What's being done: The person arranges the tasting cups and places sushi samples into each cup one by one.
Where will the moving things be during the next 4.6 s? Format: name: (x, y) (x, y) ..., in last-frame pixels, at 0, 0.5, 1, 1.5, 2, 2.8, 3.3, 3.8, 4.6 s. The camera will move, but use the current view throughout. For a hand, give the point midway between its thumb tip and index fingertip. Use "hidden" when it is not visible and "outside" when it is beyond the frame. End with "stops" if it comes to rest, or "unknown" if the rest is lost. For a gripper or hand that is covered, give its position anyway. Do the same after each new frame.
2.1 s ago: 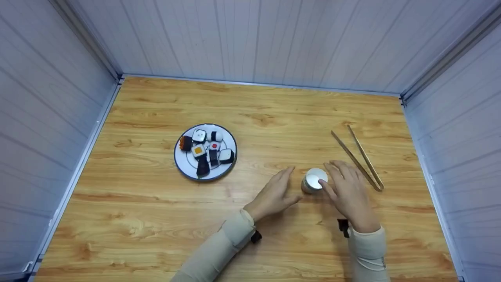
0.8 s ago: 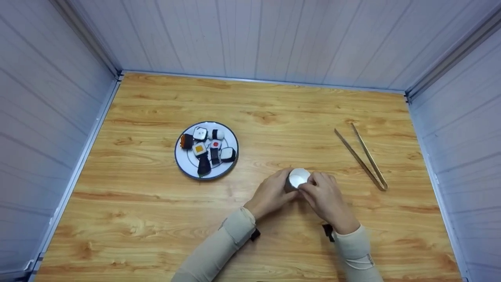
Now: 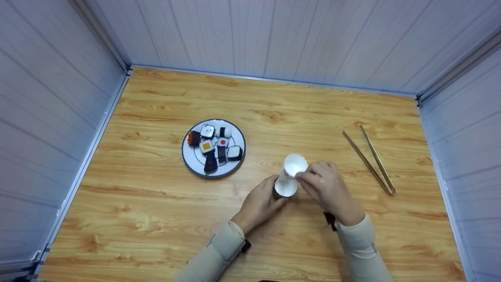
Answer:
white patterned paper cup: (294, 167) (277, 117) (267, 113) stops
green paper cup: (285, 187) (285, 186) (285, 187) (285, 186) (285, 186) (284, 185) (284, 185) (295, 165) (291, 115)
right hand: (294, 177) (277, 124) (267, 118) (278, 124) (293, 167) (284, 197) (284, 197) (293, 176) (290, 123)

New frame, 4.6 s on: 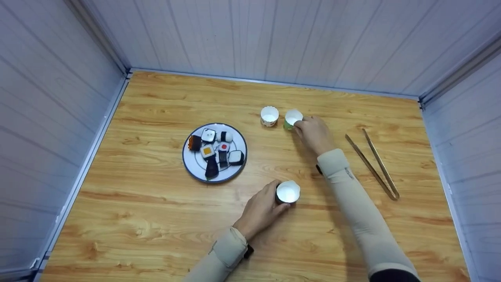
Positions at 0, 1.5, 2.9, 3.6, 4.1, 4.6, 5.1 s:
green paper cup: (287, 193) (287, 192) (288, 191) (312, 154) (314, 118) (307, 117) (308, 118)
right hand: (292, 127) (303, 169) (289, 203) (308, 164) (311, 126) (305, 124) (307, 134)

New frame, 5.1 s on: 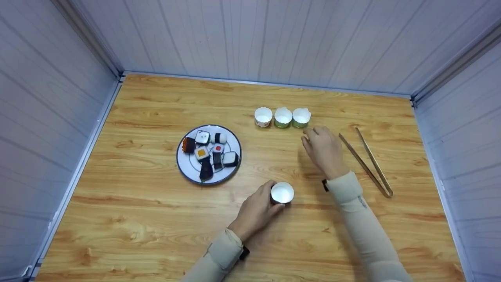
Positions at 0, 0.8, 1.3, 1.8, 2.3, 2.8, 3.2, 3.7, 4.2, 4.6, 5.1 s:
green paper cup with torn rim: (282, 193) (282, 193) (282, 193) (283, 192) (300, 168) (320, 126) (320, 120) stops
right hand: (301, 134) (284, 202) (284, 204) (285, 204) (297, 180) (315, 136) (315, 128) (314, 128) (311, 139) (290, 186) (285, 203)

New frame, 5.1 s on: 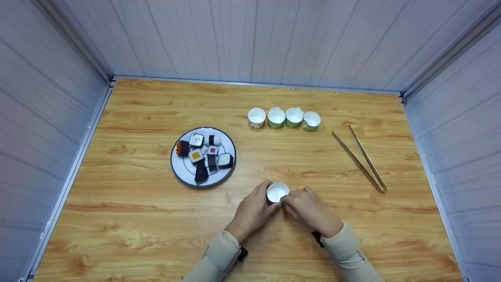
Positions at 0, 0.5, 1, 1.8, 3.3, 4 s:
white patterned paper cup: (277, 193) (278, 193) (278, 192) (284, 165) (256, 136) (256, 136)
right hand: (281, 203) (281, 203) (281, 203) (285, 175) (267, 150) (282, 197)

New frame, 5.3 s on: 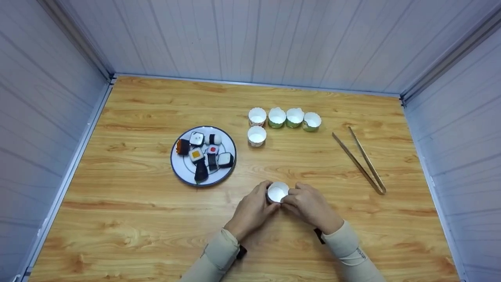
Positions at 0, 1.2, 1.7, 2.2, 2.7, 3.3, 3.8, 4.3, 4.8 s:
white patterned paper cup: (278, 193) (280, 137) stops
white patterned paper cup: hidden (278, 193) (277, 194) (277, 194) (277, 194) (278, 194) (277, 194) (278, 192) (287, 182)
right hand: (280, 204) (279, 146) (276, 145) (282, 151) (286, 182) (281, 203) (279, 203) (280, 203) (290, 192)

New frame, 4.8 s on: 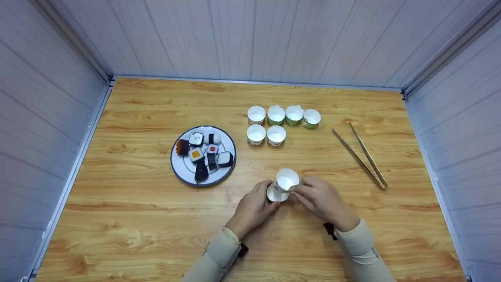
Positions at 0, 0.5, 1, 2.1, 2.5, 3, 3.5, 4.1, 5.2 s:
white patterned paper cup: (287, 180) (302, 143) (296, 137) stops
white patterned paper cup: (276, 193) (277, 192) (277, 192) (277, 192) (278, 193) (280, 191) (312, 154) (316, 138) (316, 139)
right hand: (290, 190) (302, 153) (295, 145) (283, 196) (281, 203) (283, 201) (309, 166) (313, 146) (315, 174)

